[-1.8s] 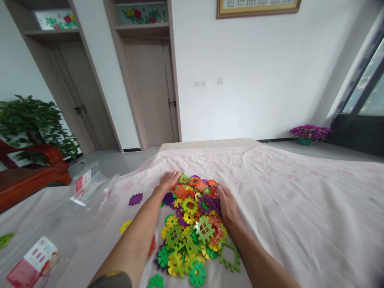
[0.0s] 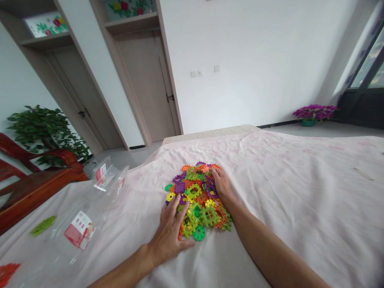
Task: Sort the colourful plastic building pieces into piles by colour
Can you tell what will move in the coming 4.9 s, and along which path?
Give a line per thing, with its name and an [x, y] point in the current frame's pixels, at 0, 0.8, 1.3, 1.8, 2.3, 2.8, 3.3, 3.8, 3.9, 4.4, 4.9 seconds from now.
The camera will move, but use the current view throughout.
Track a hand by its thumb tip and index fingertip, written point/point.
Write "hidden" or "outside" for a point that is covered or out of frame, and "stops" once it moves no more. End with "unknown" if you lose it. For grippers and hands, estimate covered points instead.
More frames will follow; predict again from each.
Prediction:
pile of colourful plastic pieces: [199, 200] [192, 192] [196, 193] [193, 196] [187, 197] [182, 187] [185, 192] stops
left hand: [192, 245]/[188, 205] [227, 240]/[230, 217] [193, 190]/[196, 185] [186, 193]/[185, 175] [183, 240]/[185, 200] [187, 192]/[183, 174] [164, 175]/[161, 170] [153, 175]/[155, 172] [158, 175]/[156, 172] [152, 176]/[155, 175] [159, 179]/[159, 177]

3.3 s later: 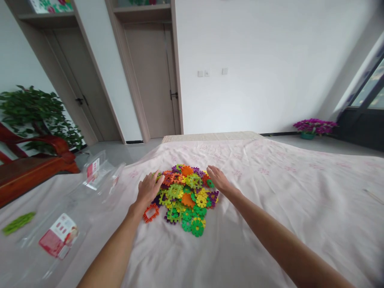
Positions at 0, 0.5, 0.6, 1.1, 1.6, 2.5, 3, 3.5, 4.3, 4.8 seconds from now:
green flower disc: [211, 184] [211, 184] [211, 184] [211, 185] [214, 185] [231, 178] [228, 179] stops
solid orange toothed piece: hidden hidden hidden [207, 188] [207, 188] [207, 188] [207, 188] [208, 187] [223, 174] [231, 167]
left hand: [163, 177]/[160, 171] [151, 176]/[153, 172] [156, 177]/[155, 172] [150, 177]/[153, 175] [157, 180]/[157, 178] [157, 182]/[159, 179] stops
right hand: [206, 169]/[203, 168] [214, 168]/[208, 171] [214, 170]/[209, 173] [211, 186]/[209, 181] [214, 185]/[214, 183] [233, 176]/[230, 176] [228, 178]/[227, 177] [209, 193]/[210, 185] unknown

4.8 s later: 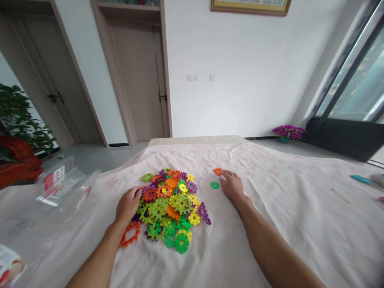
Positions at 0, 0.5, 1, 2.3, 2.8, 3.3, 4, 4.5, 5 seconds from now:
purple square piece: [191, 187] [193, 187] [227, 171] [247, 173] [247, 173] [247, 173] hidden hidden hidden
purple triangular piece: [204, 213] [204, 213] [204, 213] [204, 213] [206, 213] [223, 174] [242, 173] [246, 173] [246, 173]
right hand: [221, 179]/[218, 174] [194, 192]/[194, 185] [230, 172]/[229, 171] [230, 177]/[229, 175] [209, 210]/[203, 203] [226, 176]/[226, 178] [240, 179]/[238, 174] [215, 186]/[214, 187] [201, 209]/[202, 203]

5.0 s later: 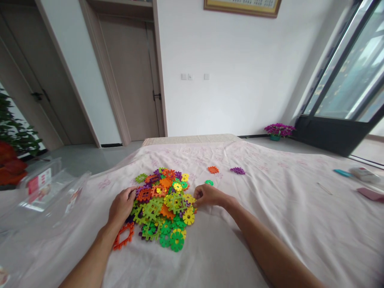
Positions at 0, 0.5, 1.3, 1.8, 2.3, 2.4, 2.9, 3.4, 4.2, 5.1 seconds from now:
yellow flower disc: [193, 205] [225, 177] [230, 181] stops
olive green toothed frame: hidden hidden [187, 200] [186, 201] [187, 204] [188, 198] [248, 174] [258, 180] [265, 179] [265, 179]
right hand: [196, 207]/[197, 202] [227, 175]/[227, 177] [198, 187]/[199, 187] [185, 203]/[187, 200] [189, 206]/[191, 199] [193, 196]/[196, 192] [248, 172]/[251, 173] [261, 180]/[262, 175] [228, 175]/[225, 174] [181, 199]/[183, 196]

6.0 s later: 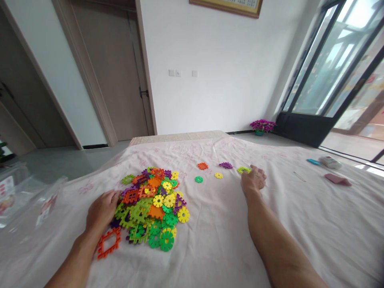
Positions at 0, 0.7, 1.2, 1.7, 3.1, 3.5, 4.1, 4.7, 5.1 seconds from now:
purple toothed frame: [179, 203] [179, 203] [179, 203] [179, 203] [216, 166] [222, 165] stops
yellow flower disc: hidden hidden hidden hidden [178, 198] [178, 198] [178, 198] [206, 173] [216, 174]
right hand: [247, 171]/[250, 167] [213, 169]/[212, 165] [210, 166]/[213, 163] [220, 168]/[220, 165] [218, 165]/[220, 165] [221, 166]/[222, 164] [180, 205]/[180, 197] [207, 171]/[207, 173] [219, 172]/[219, 174]

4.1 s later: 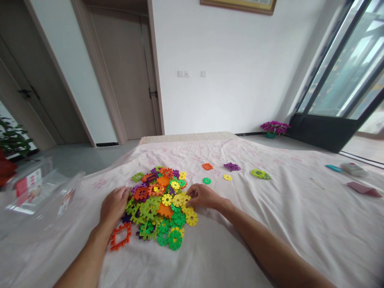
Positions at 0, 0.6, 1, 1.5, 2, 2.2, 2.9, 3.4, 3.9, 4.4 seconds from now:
yellow flower disc: [185, 198] [214, 175] [225, 176] [226, 177] [226, 177] [226, 177] hidden hidden hidden hidden
yellow flower disc: [178, 200] [178, 200] [178, 200] [178, 200] [180, 199] [185, 190] [223, 178] [226, 177] [226, 177] hidden
yellow flower disc: hidden hidden hidden hidden hidden hidden [186, 195] [186, 195] [187, 193] [223, 175]
right hand: [188, 205]/[188, 197] [215, 172]/[216, 175] [228, 175]/[228, 176] [198, 184]/[198, 185] [181, 199]/[184, 196] [187, 187]/[189, 189] [225, 175]/[226, 175] [205, 181]/[203, 182] [190, 192]/[190, 191] [226, 172]/[223, 172]

